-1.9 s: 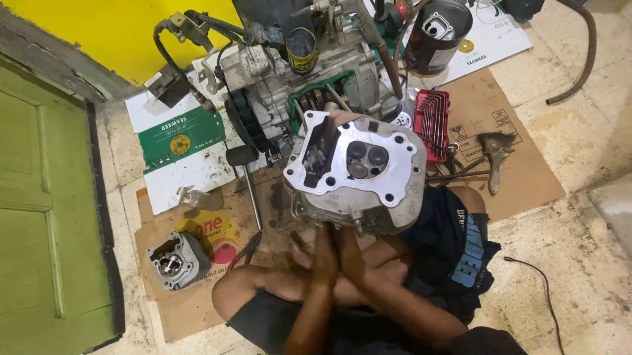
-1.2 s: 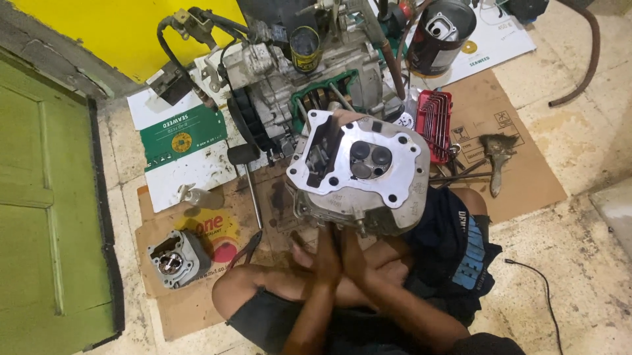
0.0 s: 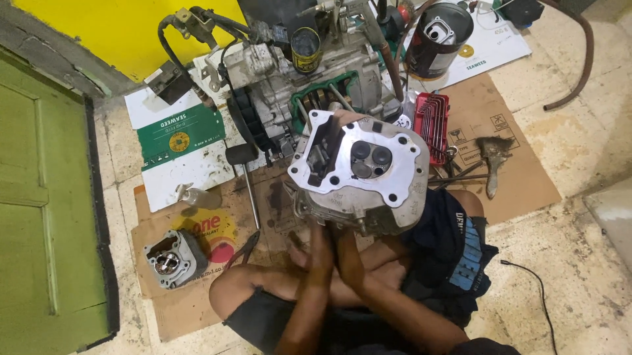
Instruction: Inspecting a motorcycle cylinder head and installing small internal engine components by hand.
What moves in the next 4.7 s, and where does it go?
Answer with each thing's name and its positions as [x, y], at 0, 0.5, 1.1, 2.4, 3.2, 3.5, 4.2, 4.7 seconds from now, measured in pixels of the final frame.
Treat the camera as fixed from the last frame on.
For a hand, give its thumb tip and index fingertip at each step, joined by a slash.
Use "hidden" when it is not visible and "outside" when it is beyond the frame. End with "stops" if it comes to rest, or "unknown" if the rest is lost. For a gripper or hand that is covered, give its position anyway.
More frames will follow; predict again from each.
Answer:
left hand: [309, 217]/[323, 203] [326, 207]/[344, 213] [322, 224]/[334, 210] [308, 229]/[309, 214] [320, 225]/[331, 217] [299, 223]/[307, 219] [295, 240]/[275, 196] [369, 254]/[360, 169]
right hand: [350, 232]/[324, 218] [350, 208]/[324, 196] [345, 210]/[318, 200] [321, 242]/[323, 247] [350, 241]/[337, 227] [349, 250]/[340, 236] [325, 229]/[319, 237] [342, 233]/[342, 239]

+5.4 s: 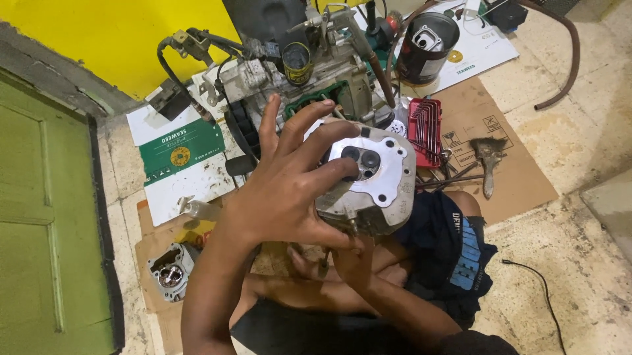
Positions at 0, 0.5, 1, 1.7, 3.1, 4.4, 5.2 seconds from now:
left hand: [359, 254]/[352, 173] [300, 258]/[296, 177] [291, 222]/[284, 204] [308, 224]/[312, 212] [303, 225]/[302, 222] [329, 231]/[329, 223] [320, 220]/[335, 208]
right hand: [339, 235]/[337, 241] [329, 225]/[324, 229] [335, 242]/[325, 228] [338, 237]/[298, 236] [340, 245]/[306, 240] [341, 222]/[312, 215] [345, 235]/[318, 227]

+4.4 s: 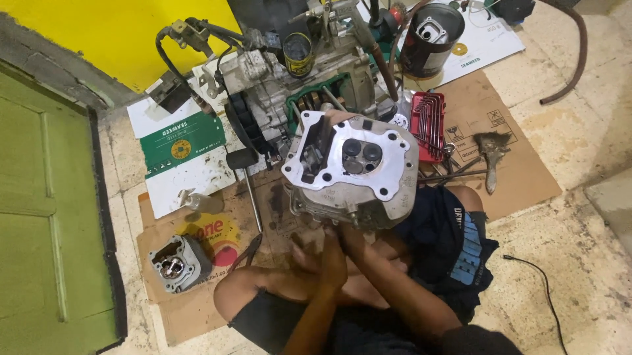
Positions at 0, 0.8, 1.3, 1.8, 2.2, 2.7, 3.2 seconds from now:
left hand: [334, 226]/[333, 218] [326, 215]/[341, 203] [327, 223]/[323, 211] [332, 229]/[338, 214] [327, 202]/[338, 200] [309, 211]/[318, 201] [337, 223]/[340, 205]
right hand: [347, 218]/[317, 210] [350, 231]/[324, 222] [348, 233]/[323, 224] [349, 219]/[326, 209] [349, 225]/[327, 215] [350, 238]/[328, 228] [350, 216]/[330, 205]

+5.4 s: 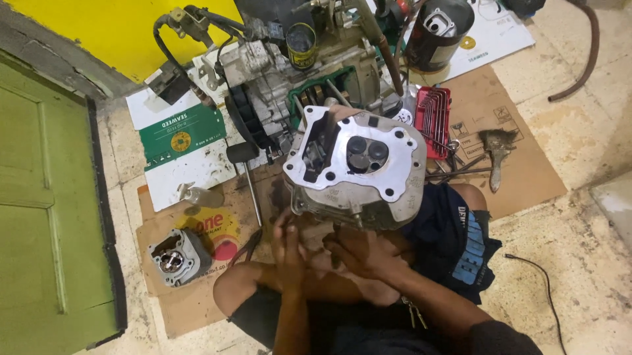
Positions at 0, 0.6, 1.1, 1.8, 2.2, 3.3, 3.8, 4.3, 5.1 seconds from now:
small green-handled screwdriver-like tool: [335, 259] [326, 264] [323, 268] [319, 273] [324, 264] [331, 273] [327, 259] [327, 265] [332, 262]
left hand: [290, 229]/[287, 211] [340, 250]/[274, 189] [349, 237]/[357, 167] [347, 234]/[356, 169] [346, 234]/[357, 169] [346, 227]/[357, 169] [347, 227]/[362, 154] [346, 224]/[354, 169] [346, 223]/[356, 165]
right hand: [328, 245]/[330, 252] [326, 248]/[324, 245] [324, 248]/[331, 258] [321, 244]/[337, 259] [327, 235]/[325, 239] [336, 220]/[342, 240] [330, 225]/[336, 241] stops

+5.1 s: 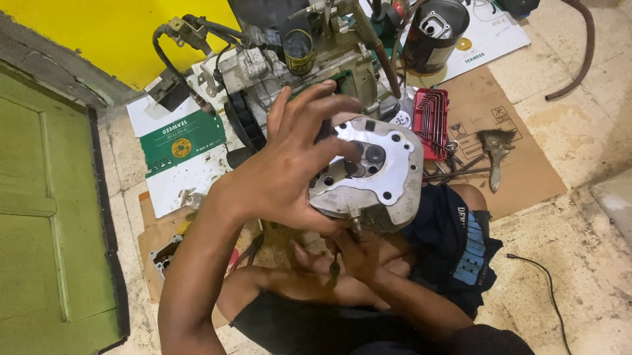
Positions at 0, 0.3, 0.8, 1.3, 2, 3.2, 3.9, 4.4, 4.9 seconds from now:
small green-handled screwdriver-like tool: [335, 265] [336, 265] [332, 272] [322, 276] [319, 279] [324, 272] [324, 271] [324, 264] [320, 258]
left hand: [348, 226]/[357, 168] [347, 223]/[358, 166] [345, 225]/[355, 174] [346, 224]/[356, 173] [345, 226]/[356, 173] [348, 231]/[357, 172] [346, 235]/[357, 173] [345, 234]/[367, 156] [270, 217]/[260, 174]
right hand: [332, 227]/[336, 247] [333, 227]/[339, 247] [341, 222]/[344, 242] [332, 231]/[340, 242] [331, 235]/[333, 234] [333, 232]/[335, 239] [336, 227]/[346, 238] [337, 228]/[341, 241] [322, 238]/[325, 231]

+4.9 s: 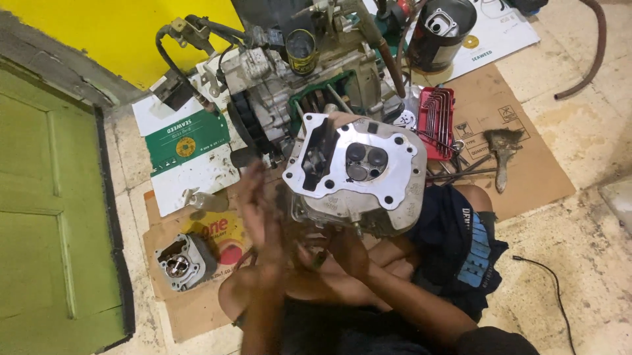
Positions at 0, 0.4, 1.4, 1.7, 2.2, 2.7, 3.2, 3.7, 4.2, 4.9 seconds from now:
small green-handled screwdriver-like tool: [321, 256] hidden hidden hidden hidden hidden hidden [334, 259] [301, 255] [306, 262]
left hand: [269, 217]/[260, 173] [317, 222]/[316, 212] [328, 224]/[331, 219] [331, 227]/[335, 221] [320, 226]/[326, 220] [313, 233]/[319, 225] [306, 239]/[328, 225] [331, 261]/[330, 247] [299, 267]/[303, 244] [296, 273]/[306, 252]
right hand: [324, 236]/[326, 229] [355, 218]/[340, 211] [342, 228]/[326, 221] [352, 230]/[334, 223] [349, 225]/[332, 222] [351, 227]/[333, 236] [351, 234]/[355, 238] [342, 233]/[341, 237] [346, 241]/[341, 229] [341, 305]/[346, 283]

